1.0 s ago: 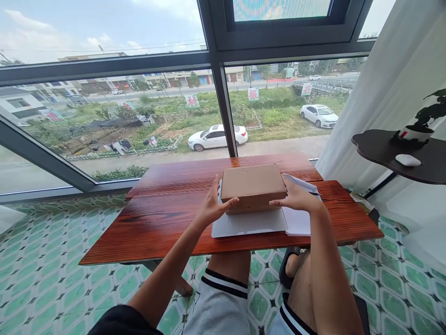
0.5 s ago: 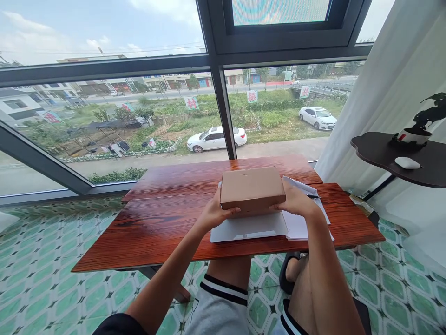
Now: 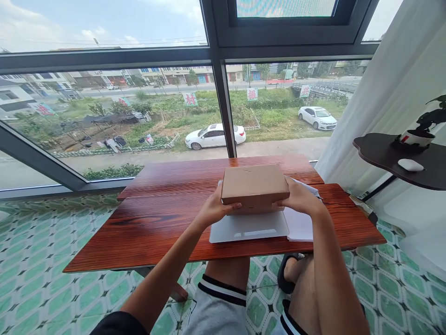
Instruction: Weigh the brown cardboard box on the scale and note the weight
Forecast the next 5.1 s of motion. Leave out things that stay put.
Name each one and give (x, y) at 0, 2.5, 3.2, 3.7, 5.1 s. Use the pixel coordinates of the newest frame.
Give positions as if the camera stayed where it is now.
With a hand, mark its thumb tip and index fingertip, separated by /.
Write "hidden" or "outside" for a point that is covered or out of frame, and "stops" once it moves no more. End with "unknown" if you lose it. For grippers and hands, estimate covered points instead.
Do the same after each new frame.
brown cardboard box: (255, 188) (243, 160) stops
left hand: (241, 204)/(231, 179) (234, 168)/(227, 155) (261, 166)/(270, 147) (315, 233)/(327, 228) (319, 259)/(327, 251)
right hand: (274, 204)/(274, 182) (258, 168)/(263, 153) (296, 170)/(294, 168) (313, 191)/(311, 189) (295, 184)/(297, 185)

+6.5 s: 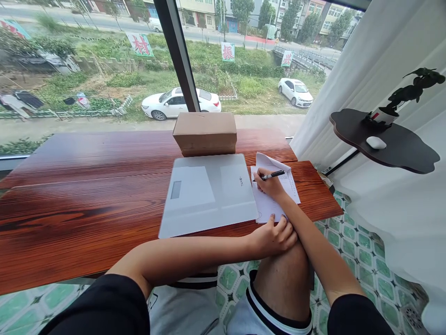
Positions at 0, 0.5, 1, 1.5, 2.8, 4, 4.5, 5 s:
black pen: (270, 176) (270, 176) (269, 176) (270, 174) (269, 164) (270, 168) (265, 167) (265, 167)
left hand: (287, 236)/(291, 230) (287, 236)/(291, 229) (287, 236)/(291, 230) (287, 236)/(290, 230) (285, 237)/(292, 229) (267, 224)/(275, 217) (181, 165)/(187, 166) (162, 157)/(171, 163)
right hand: (253, 174)/(260, 182) (254, 174)/(260, 181) (254, 173)/(260, 181) (255, 172)/(261, 181) (276, 168)/(277, 161) (279, 165)/(278, 169) (281, 166)/(281, 170) (283, 166)/(283, 172)

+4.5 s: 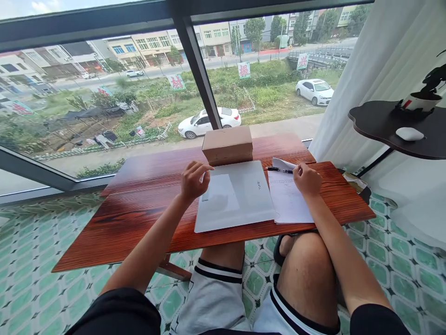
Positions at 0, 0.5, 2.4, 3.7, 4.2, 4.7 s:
brown cardboard box: (228, 146) (228, 146) (228, 145) (226, 138) (229, 145) (234, 168)
left hand: (208, 172)/(213, 173) (195, 167)/(201, 172) unknown
right hand: (298, 168)/(299, 172) (299, 168)/(301, 174) (250, 142)/(248, 139) (252, 137)/(249, 132) (262, 143)/(256, 138) (273, 166)/(264, 168)

